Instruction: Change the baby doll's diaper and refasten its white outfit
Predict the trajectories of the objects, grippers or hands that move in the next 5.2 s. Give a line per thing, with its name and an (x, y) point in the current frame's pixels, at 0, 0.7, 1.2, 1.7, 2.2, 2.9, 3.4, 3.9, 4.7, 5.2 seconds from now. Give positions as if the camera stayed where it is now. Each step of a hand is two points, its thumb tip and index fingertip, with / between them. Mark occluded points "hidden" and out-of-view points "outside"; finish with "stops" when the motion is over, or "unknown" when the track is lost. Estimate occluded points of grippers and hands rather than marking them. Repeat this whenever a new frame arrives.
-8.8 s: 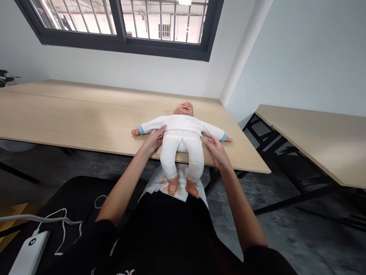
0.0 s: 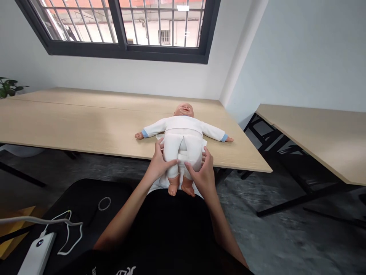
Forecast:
white printed diaper: (182, 166) (179, 169) (174, 152) (182, 140) (186, 143) (187, 145) (187, 145) (187, 144) (185, 145) (181, 143)
left hand: (178, 158)/(164, 138) (167, 158)/(173, 147) (168, 158)/(170, 149) (173, 159)/(170, 150) (178, 146)/(167, 144) (191, 127)/(190, 122) (195, 133)/(202, 138) (202, 129)/(201, 134) (196, 127)/(197, 132) (190, 123)/(194, 125)
right hand: (188, 161)/(205, 147) (193, 187)/(179, 176) (185, 159)/(180, 159) (178, 120)/(182, 121) (186, 124)/(189, 127) (189, 116)/(188, 116) unknown

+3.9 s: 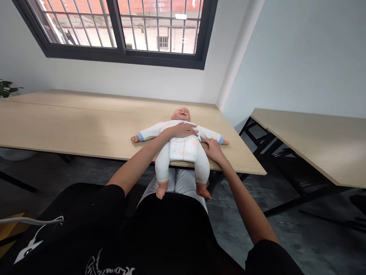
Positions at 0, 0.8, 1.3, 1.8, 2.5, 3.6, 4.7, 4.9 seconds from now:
left hand: (198, 132)/(198, 138) (192, 131)/(194, 136) (187, 127)/(191, 128) (188, 128)/(190, 132) (188, 129)/(191, 133) (195, 134)/(194, 135) stops
right hand: (200, 146)/(200, 145) (197, 153)/(197, 146) (195, 142)/(194, 136) (198, 155)/(195, 142) (208, 153)/(207, 144) (206, 135)/(208, 135) (210, 142)/(213, 143) (209, 137)/(210, 138)

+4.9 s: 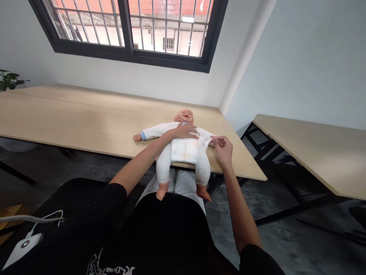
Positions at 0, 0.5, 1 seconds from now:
left hand: (199, 137)/(198, 138) (191, 136)/(194, 136) (190, 132)/(189, 133)
right hand: (212, 139)/(213, 140) (190, 133)/(186, 135) (186, 138)/(183, 133)

